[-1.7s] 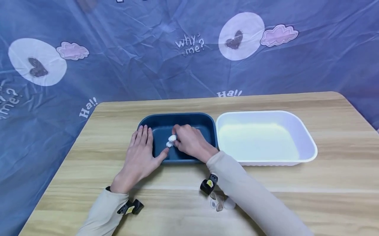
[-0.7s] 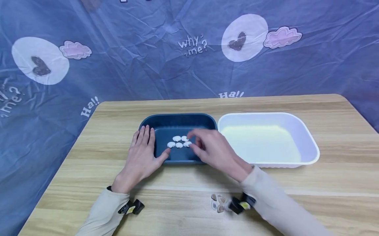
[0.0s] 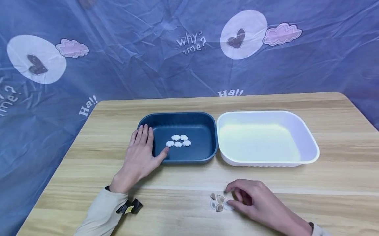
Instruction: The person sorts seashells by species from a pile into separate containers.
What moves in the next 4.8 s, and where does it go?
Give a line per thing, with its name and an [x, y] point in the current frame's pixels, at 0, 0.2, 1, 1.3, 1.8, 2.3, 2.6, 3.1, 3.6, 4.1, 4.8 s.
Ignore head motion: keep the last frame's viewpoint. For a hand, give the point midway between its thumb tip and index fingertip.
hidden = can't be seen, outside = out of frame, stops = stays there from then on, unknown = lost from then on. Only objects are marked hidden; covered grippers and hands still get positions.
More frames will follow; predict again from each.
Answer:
white round seashell: [229, 206] [231, 203] [232, 193] [231, 193] [228, 185] [213, 164] [198, 150] [183, 130] [177, 129] [179, 132] [183, 133]
right hand: [230, 202] [231, 207] [235, 197] [234, 198] [233, 189] [217, 167] [202, 153] [188, 132] [181, 130] [185, 132] [184, 127]

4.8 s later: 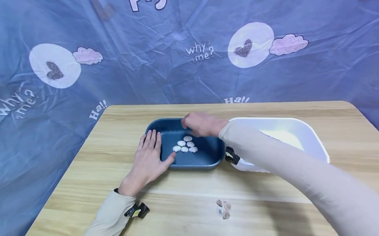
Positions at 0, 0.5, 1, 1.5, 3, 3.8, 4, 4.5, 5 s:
small tan seashell: [227, 205] [227, 205] [227, 205] [228, 207] [269, 149] [266, 147] stops
right hand: [191, 132] [214, 163] [234, 213] [232, 214] [272, 152] [270, 149] [272, 143] [261, 158] [230, 194]

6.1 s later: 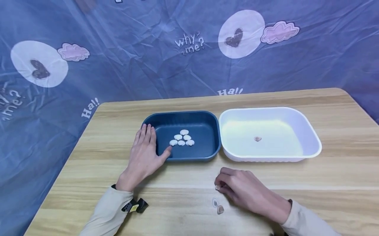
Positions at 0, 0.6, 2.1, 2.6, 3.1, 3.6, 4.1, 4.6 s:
small dark brown seashell: [217, 187] [257, 141] [265, 138] stops
small gray and white seashell: [215, 203] [215, 203] [215, 203] [215, 203] [215, 203] [215, 204] [216, 206] [227, 177]
right hand: [222, 189] [262, 144] [272, 137] [247, 160] [218, 200] [218, 206] [218, 213] [231, 181]

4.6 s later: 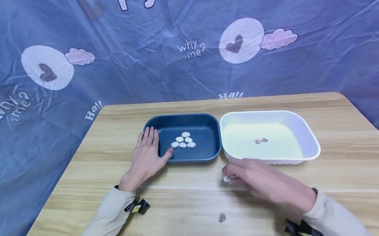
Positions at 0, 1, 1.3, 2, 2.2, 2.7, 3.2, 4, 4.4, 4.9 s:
small gray and white seashell: [227, 178] [249, 138] stops
small brown seashell: [222, 217] [222, 217] [222, 217] [222, 217] [222, 217] [221, 217] [219, 221] [219, 206] [220, 207] [256, 142]
right hand: [232, 182] [254, 141] [255, 141] [252, 155] [242, 182] [222, 223] [219, 227] [224, 206] [224, 209] [261, 145]

